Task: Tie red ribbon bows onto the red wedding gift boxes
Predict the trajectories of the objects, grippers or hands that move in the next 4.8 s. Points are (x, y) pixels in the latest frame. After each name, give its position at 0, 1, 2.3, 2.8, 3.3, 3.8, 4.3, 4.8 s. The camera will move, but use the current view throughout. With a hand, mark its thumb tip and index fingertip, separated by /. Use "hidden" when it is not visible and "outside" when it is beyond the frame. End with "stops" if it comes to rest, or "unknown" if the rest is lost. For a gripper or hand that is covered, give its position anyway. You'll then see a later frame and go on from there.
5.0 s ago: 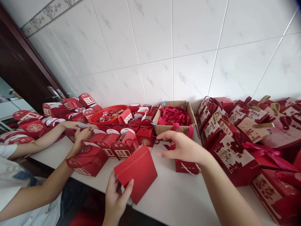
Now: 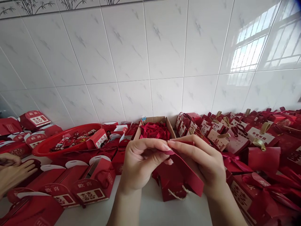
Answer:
plain-backed red gift box: (181, 173) (178, 160) (172, 168) (168, 155) (190, 175) (203, 181) (195, 184) (198, 184)
dark red strap handle: (173, 158) (179, 163) (182, 159) (182, 143) (208, 148) (222, 165) (215, 174) (216, 172)
left hand: (169, 153)/(167, 152) (165, 151)/(170, 152) (165, 143)/(164, 145) (157, 136)/(154, 138) (181, 161)/(183, 161) (189, 176)/(194, 176) (187, 175)/(194, 178) (187, 175)/(192, 176)
right hand: (179, 152)/(167, 145) (183, 149)/(188, 136) (185, 147)/(186, 146) (194, 148)/(195, 154) (224, 131)/(243, 130) (205, 153)/(205, 143) (197, 165)/(186, 162) (200, 170)/(188, 168)

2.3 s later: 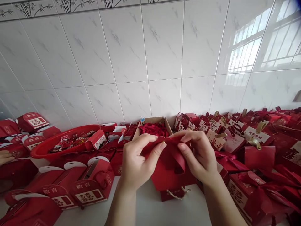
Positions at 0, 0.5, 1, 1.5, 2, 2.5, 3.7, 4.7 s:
plain-backed red gift box: (168, 166) (164, 154) (185, 174) (197, 179) (189, 181) (192, 181) (190, 185) (179, 182)
dark red strap handle: (178, 158) (178, 143) (202, 147) (215, 162) (208, 171) (209, 170) (210, 177) (194, 160)
left hand: (162, 143)/(161, 145) (154, 136)/(151, 138) (177, 160)/(179, 160) (184, 174)/(188, 174) (182, 173)/(188, 176) (182, 174)/(187, 174) (179, 175)/(181, 175) (173, 156)/(173, 158)
right hand: (180, 147)/(182, 145) (189, 148)/(190, 153) (217, 131)/(235, 129) (199, 152)/(199, 142) (191, 163)/(181, 160) (194, 167)/(182, 166) (197, 178)/(178, 166) (182, 166)/(174, 154)

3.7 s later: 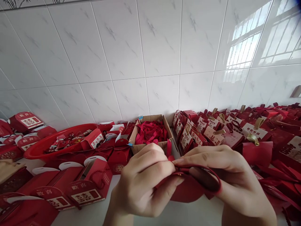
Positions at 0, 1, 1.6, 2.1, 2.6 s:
plain-backed red gift box: (187, 187) (176, 183) (176, 173) (174, 167) (169, 168)
dark red strap handle: (208, 178) (192, 159) (197, 163) (189, 150) (180, 150)
left hand: (176, 176)/(178, 176) (170, 155)/(170, 158) (170, 157)/(174, 159) (167, 149)/(171, 152) (163, 150)/(167, 148)
right hand: (195, 179)/(175, 168) (180, 165)/(171, 154) (178, 170)/(173, 156) (171, 158)/(172, 151) (166, 158)/(170, 153)

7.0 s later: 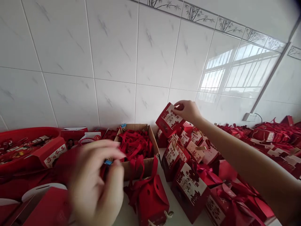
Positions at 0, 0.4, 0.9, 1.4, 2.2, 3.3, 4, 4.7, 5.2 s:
red window gift box with couple print: (170, 121) (132, 125) (151, 138) (186, 119) (191, 134) (189, 132) stops
red window gift box with red handle: (161, 139) (161, 139) (161, 139) (161, 139) (161, 139) (155, 133) hidden hidden (195, 125)
right hand: (173, 111)/(174, 108) (159, 116)/(163, 102) (181, 142)/(166, 108) (194, 105)/(195, 93) (195, 131)/(196, 130) (158, 121)/(157, 119) (164, 154)/(154, 134) (195, 153)/(174, 117) (197, 109)/(200, 102)

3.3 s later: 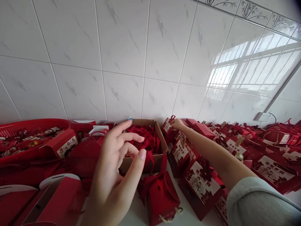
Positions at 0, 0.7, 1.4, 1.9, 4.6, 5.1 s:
red window gift box with red handle: (168, 129) hidden hidden (225, 121) (184, 134) (184, 134)
left hand: (144, 148)/(131, 122) (137, 134)/(153, 121) (180, 169)/(173, 146) (153, 138)/(129, 115) unknown
right hand: (166, 116)/(165, 115) (189, 152)/(175, 130) (229, 153)/(195, 112) (215, 104)/(216, 97) (190, 127)/(191, 125) (190, 123)/(191, 121)

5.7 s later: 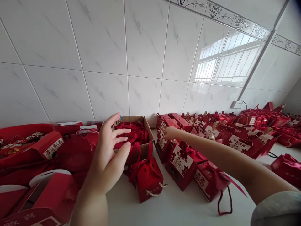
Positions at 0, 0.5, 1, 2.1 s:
red window gift box with gold handle: (163, 141) (166, 100) (153, 149) (189, 133)
left hand: (129, 140)/(120, 114) (150, 131)/(158, 137) (150, 139)/(146, 125) (145, 139)/(131, 120)
right hand: (162, 134)/(163, 134) (176, 103)/(174, 110) (175, 112)/(164, 112) (181, 121)/(185, 117)

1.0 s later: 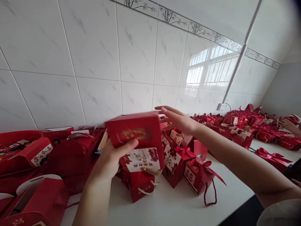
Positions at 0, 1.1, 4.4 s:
red window gift box with gold handle: (137, 142) (178, 133) hidden
left hand: (138, 138)/(136, 127) (133, 138)/(123, 123) (120, 135)/(109, 124)
right hand: (160, 114)/(152, 115) (171, 123)/(174, 119) (153, 134)/(155, 135)

